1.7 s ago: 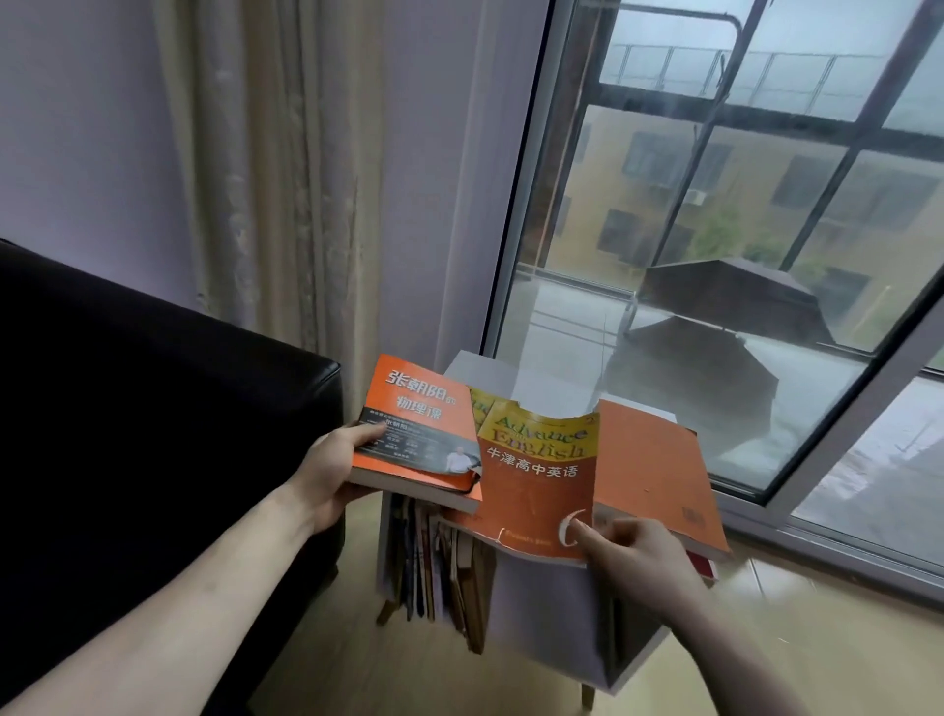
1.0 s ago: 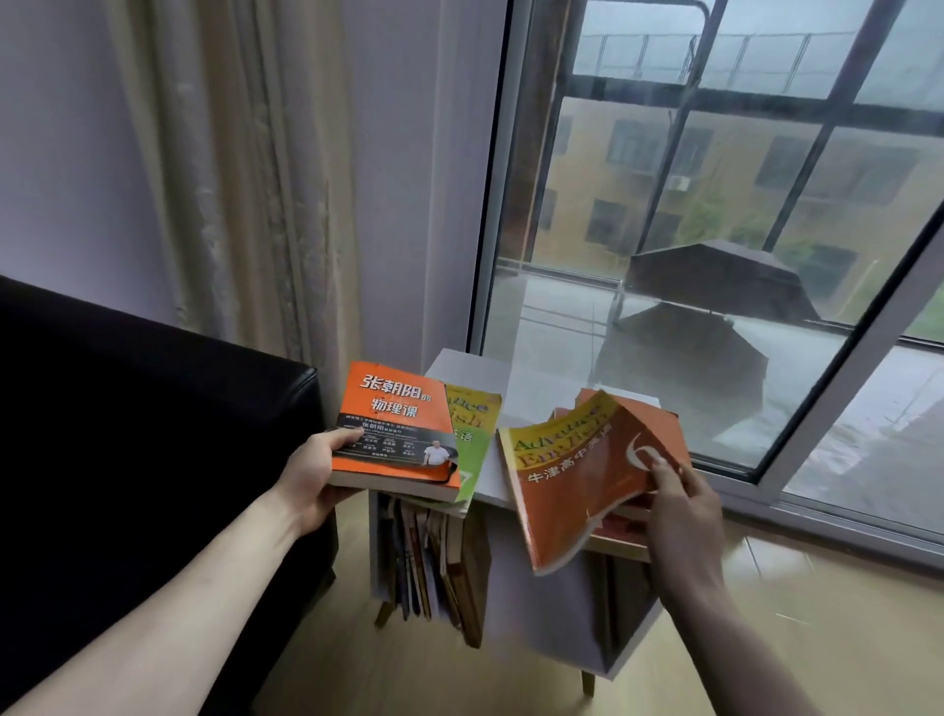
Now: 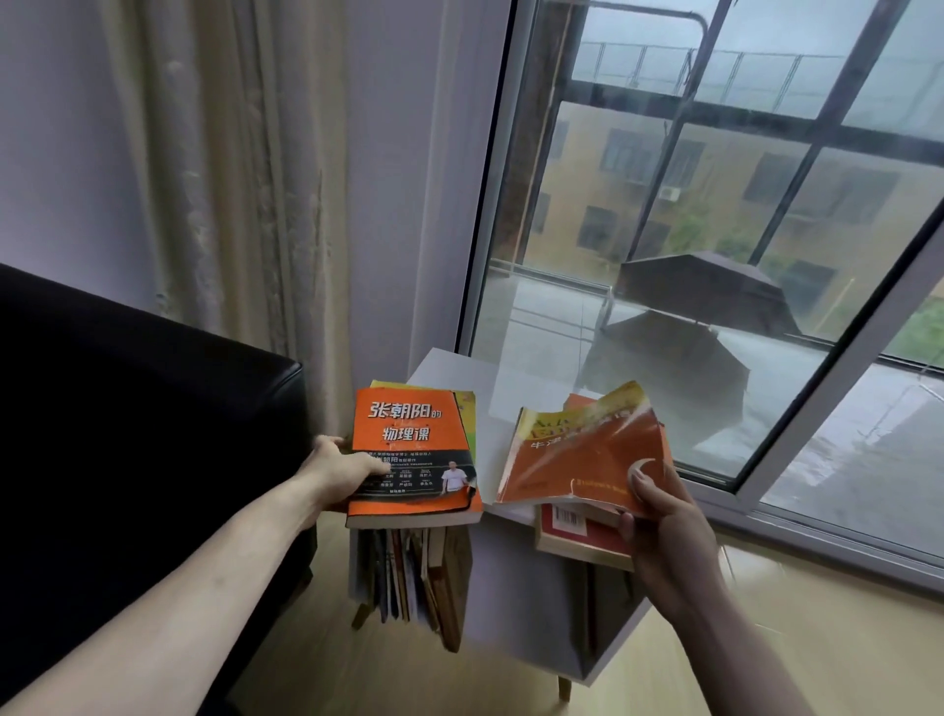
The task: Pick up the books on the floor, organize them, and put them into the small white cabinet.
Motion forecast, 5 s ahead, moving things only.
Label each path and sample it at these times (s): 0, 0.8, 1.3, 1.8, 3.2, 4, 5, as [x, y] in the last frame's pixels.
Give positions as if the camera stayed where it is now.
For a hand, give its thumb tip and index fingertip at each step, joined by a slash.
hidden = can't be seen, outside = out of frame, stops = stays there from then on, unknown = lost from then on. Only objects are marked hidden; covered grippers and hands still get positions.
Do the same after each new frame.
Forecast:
orange physics book with black band: [413, 455] [379, 414] [471, 473] [469, 466] [446, 484] [459, 493] outside
orange and yellow English textbook: [584, 455] [524, 481] [546, 449] [536, 444] [514, 470] [380, 510] [403, 679]
green and yellow English textbook: [463, 419] [300, 379] [413, 423] [437, 393] [388, 446] [386, 516] outside
left hand: [391, 461]/[336, 444] [343, 408]/[346, 401] [437, 450]/[446, 466] [449, 453]/[455, 468] [424, 473]/[416, 481] [365, 431]/[377, 456] [458, 660]/[415, 599]
right hand: [631, 478]/[627, 453] [577, 494]/[577, 478] [555, 522]/[537, 509] [506, 470]/[495, 486] [467, 512]/[482, 510] [517, 516]/[515, 537] outside/[545, 678]

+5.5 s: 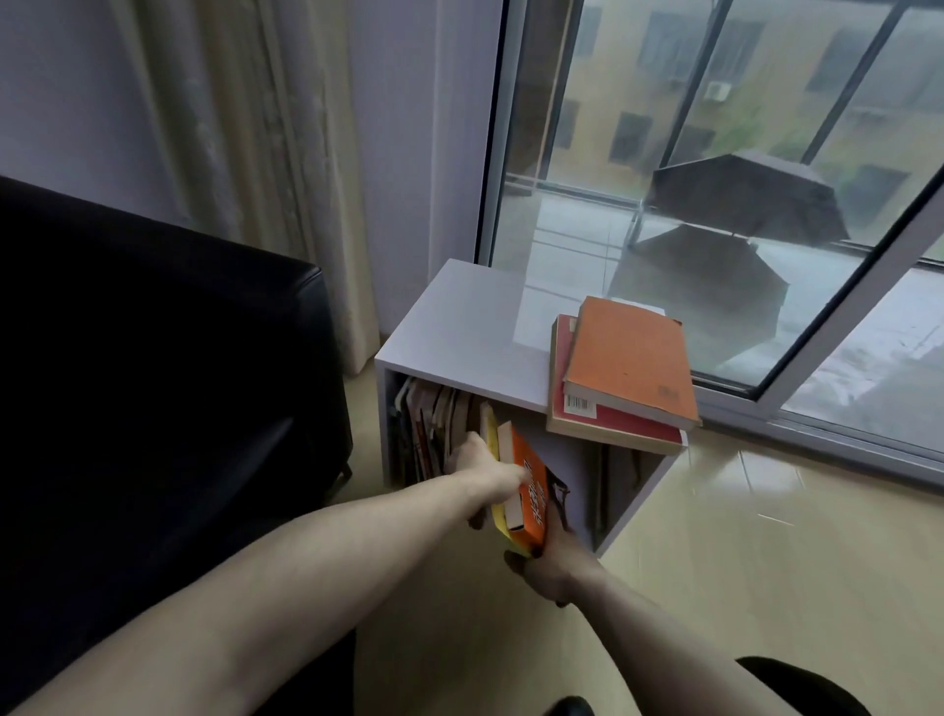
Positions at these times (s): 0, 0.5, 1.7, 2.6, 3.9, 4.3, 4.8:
orange physics book with black band: [525, 484] [513, 446] [486, 435] [482, 433] [502, 441] stops
orange poetry book with calligraphy: [631, 360] [631, 360] [631, 360] [631, 360] [630, 358] [630, 358] [551, 326]
left hand: [528, 470]/[482, 443] [526, 436]/[487, 416] [474, 451]/[456, 435] [448, 458]/[450, 429] [452, 402]/[451, 382] [450, 404]/[446, 383] [476, 354]/[466, 362]
right hand: [500, 558]/[536, 493] [491, 496]/[507, 477] [451, 485]/[493, 464] [453, 495]/[497, 458] [650, 388]/[692, 393] [646, 389]/[679, 398] [598, 342]/[617, 327]

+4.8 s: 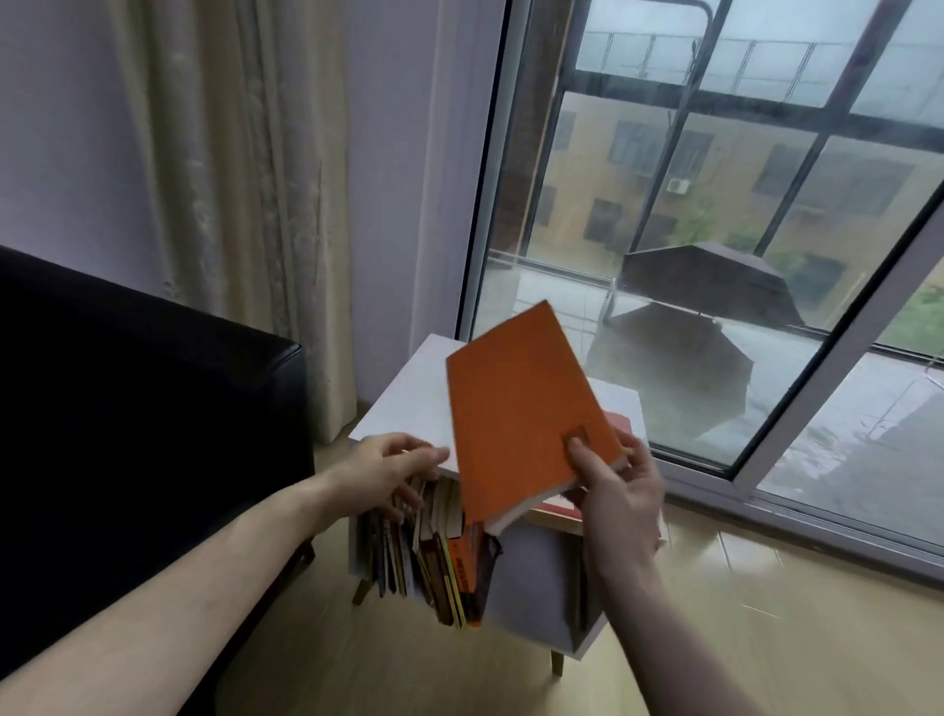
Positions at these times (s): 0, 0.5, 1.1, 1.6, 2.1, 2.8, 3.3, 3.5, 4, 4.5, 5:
orange poetry book with calligraphy: [527, 415] [390, 458] [314, 512] [318, 579] [454, 643] [599, 519] [659, 537] [651, 533] [624, 527] [489, 558] [479, 583]
thick red and cream book: [597, 469] [597, 469] [597, 469] [597, 469] [597, 469] [578, 458] [569, 453] [565, 447] [484, 446] [390, 516] [382, 565]
left hand: [450, 444]/[441, 449] [368, 411]/[405, 443] [261, 495]/[276, 494] [252, 512]/[249, 515] [432, 588]/[413, 590] [470, 433]/[493, 490] [562, 517]/[573, 468] [566, 495]/[573, 469] [466, 372]/[448, 399] [385, 431]/[393, 462] [379, 430]/[390, 461]
right hand: [573, 438]/[591, 423] [406, 530]/[385, 504] [329, 512]/[358, 486] [342, 537]/[347, 527] [487, 612]/[486, 602] [661, 487]/[643, 493] [753, 503]/[711, 521] [739, 500]/[702, 520] [691, 486]/[661, 509] [559, 486]/[516, 517] [516, 492]/[484, 548]

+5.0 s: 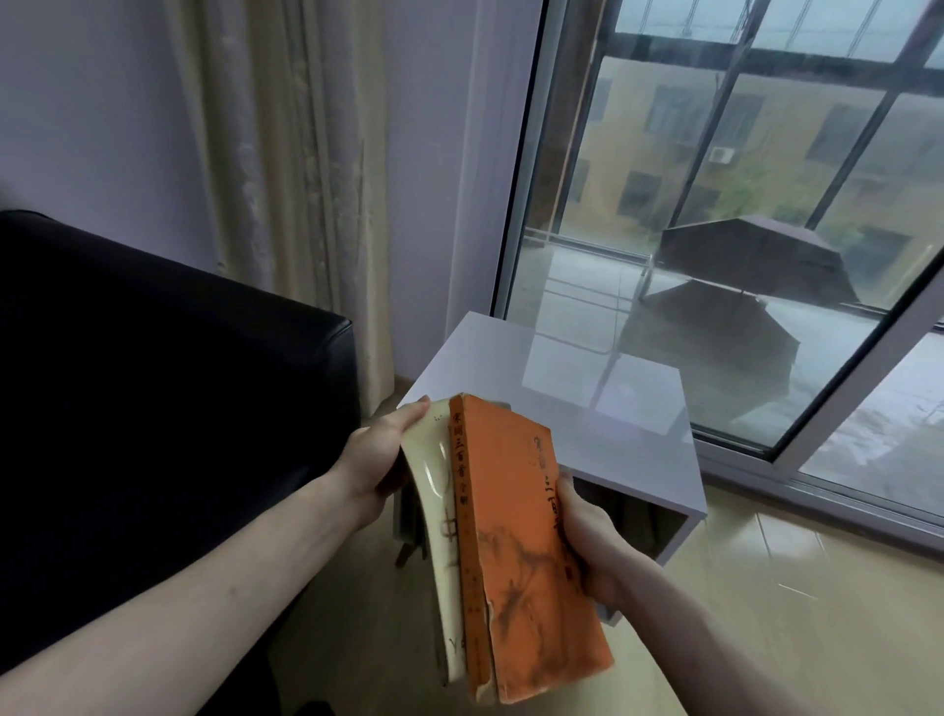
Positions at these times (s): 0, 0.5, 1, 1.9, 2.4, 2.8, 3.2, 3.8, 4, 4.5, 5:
orange poetry book with calligraphy: [524, 546] [562, 466] [599, 476] [526, 660] [584, 662] [556, 606] [564, 529] [545, 518] stops
thick red and cream book: [437, 524] [507, 384] [543, 373] [428, 568] [524, 530] [526, 521] [541, 492] [525, 489] [521, 488] [516, 489] [512, 490]
left hand: [433, 400]/[441, 430] [471, 397]/[496, 423] [522, 430]/[542, 433] [475, 497]/[473, 532] [556, 581]/[535, 569] [551, 559]/[514, 536] [552, 503]/[519, 496] [536, 488]/[518, 493] [531, 488]/[516, 484] [538, 492]/[536, 484] [511, 516]/[508, 517]
right hand: [561, 462]/[529, 514] [619, 421]/[576, 440] [639, 435]/[597, 462] [526, 566]/[517, 566] [573, 574]/[573, 587] [560, 626]/[588, 551] [534, 584]/[574, 530] [512, 555]/[531, 527] [507, 562]/[538, 515] [507, 563]/[540, 533] [512, 574]/[534, 552]

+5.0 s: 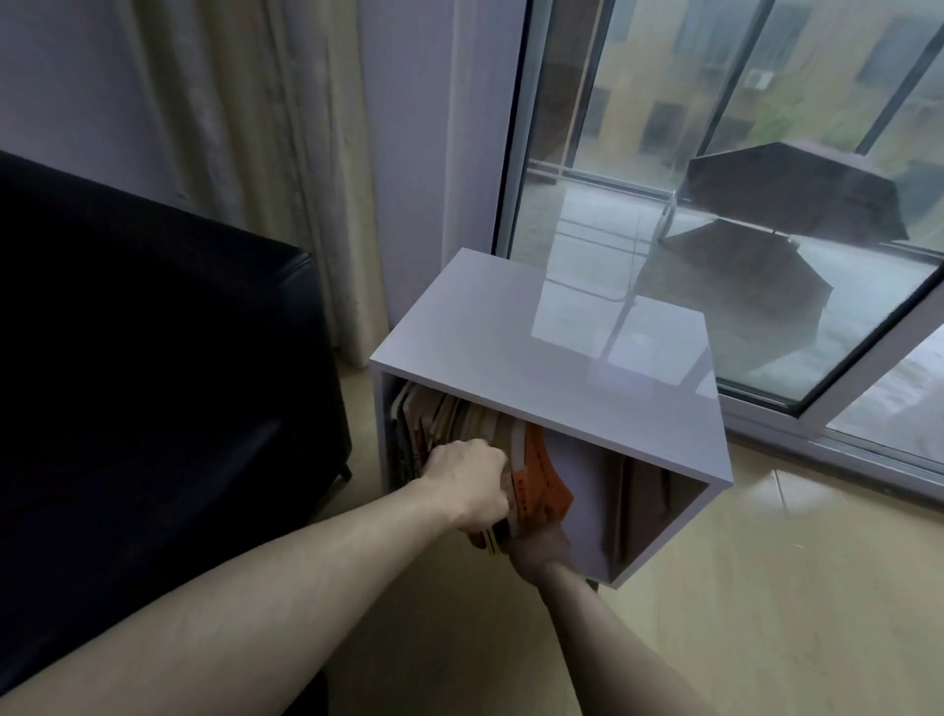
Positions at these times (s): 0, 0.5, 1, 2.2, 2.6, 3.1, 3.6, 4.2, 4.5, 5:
orange poetry book with calligraphy: [541, 484] [537, 512] [537, 512] [537, 512] [537, 512] [537, 512] [536, 498] [537, 505] [536, 504] [573, 558]
thick red and cream book: [503, 450] [508, 487] stops
left hand: [499, 481]/[496, 481] [72, 521]/[102, 474] unknown
right hand: [503, 539]/[528, 514] [248, 523]/[277, 437] outside [478, 712]/[474, 618] outside [589, 572]/[599, 535] [514, 438]/[517, 468] [525, 460]/[520, 434] [526, 482]/[523, 458] [573, 505]/[574, 481]

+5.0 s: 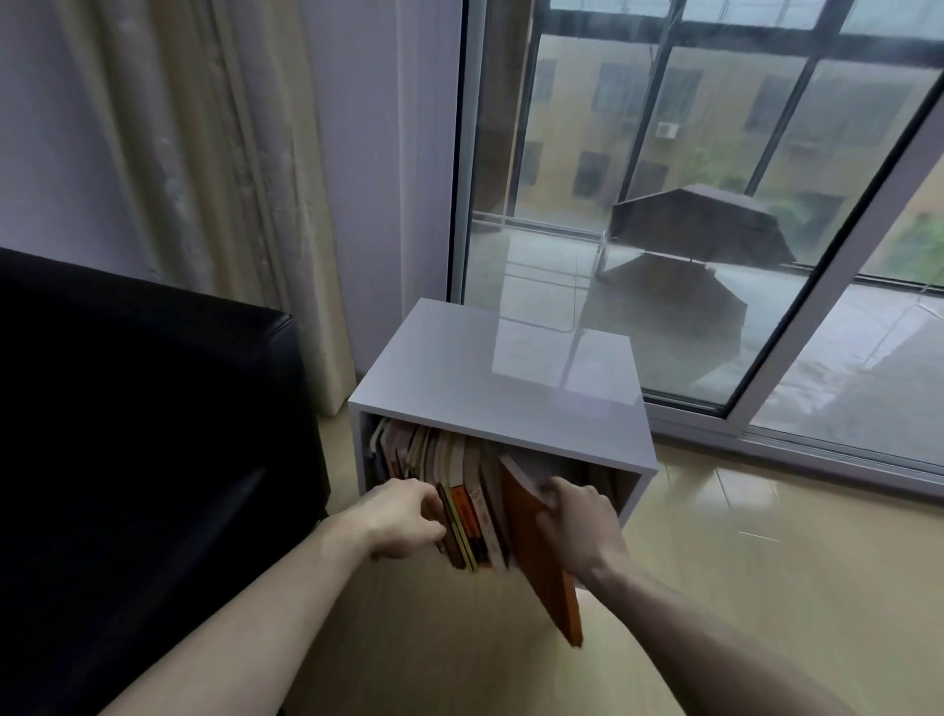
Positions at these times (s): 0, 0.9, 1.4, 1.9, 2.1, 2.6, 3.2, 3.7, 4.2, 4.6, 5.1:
orange poetry book with calligraphy: [540, 549] [570, 483] [620, 462] [608, 450] [604, 451] [599, 440] [606, 445] [614, 439] [554, 446] [547, 527] [564, 594]
left hand: [444, 524]/[447, 501] [547, 423]/[554, 426] [556, 416]/[566, 428] [506, 401]/[527, 403] [511, 405]/[536, 408] [512, 400]/[534, 401] [514, 404]/[544, 408] [578, 432]/[569, 420] [506, 434]/[499, 427] [482, 465]/[469, 453] [517, 531]/[505, 532]
right hand: [537, 506]/[535, 486] [610, 458]/[578, 479] unknown

